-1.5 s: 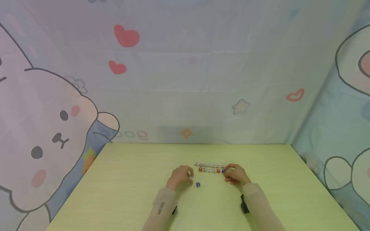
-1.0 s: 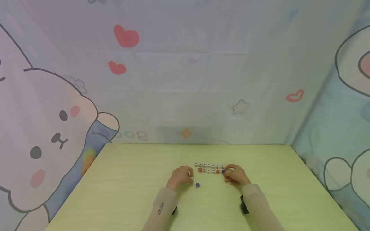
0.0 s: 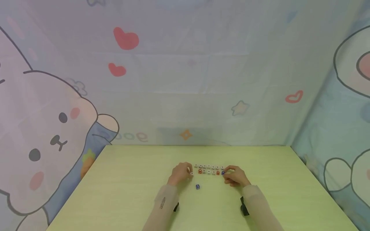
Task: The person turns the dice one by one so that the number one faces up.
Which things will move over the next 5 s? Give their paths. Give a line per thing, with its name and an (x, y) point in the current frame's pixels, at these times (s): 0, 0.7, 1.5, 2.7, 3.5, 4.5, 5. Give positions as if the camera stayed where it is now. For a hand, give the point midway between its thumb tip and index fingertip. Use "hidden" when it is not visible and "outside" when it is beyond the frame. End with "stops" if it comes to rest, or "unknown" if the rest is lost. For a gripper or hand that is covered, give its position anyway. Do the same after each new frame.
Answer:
left hand: (191, 172) (192, 167) (195, 184) (192, 181) (193, 181) (194, 179) (193, 176)

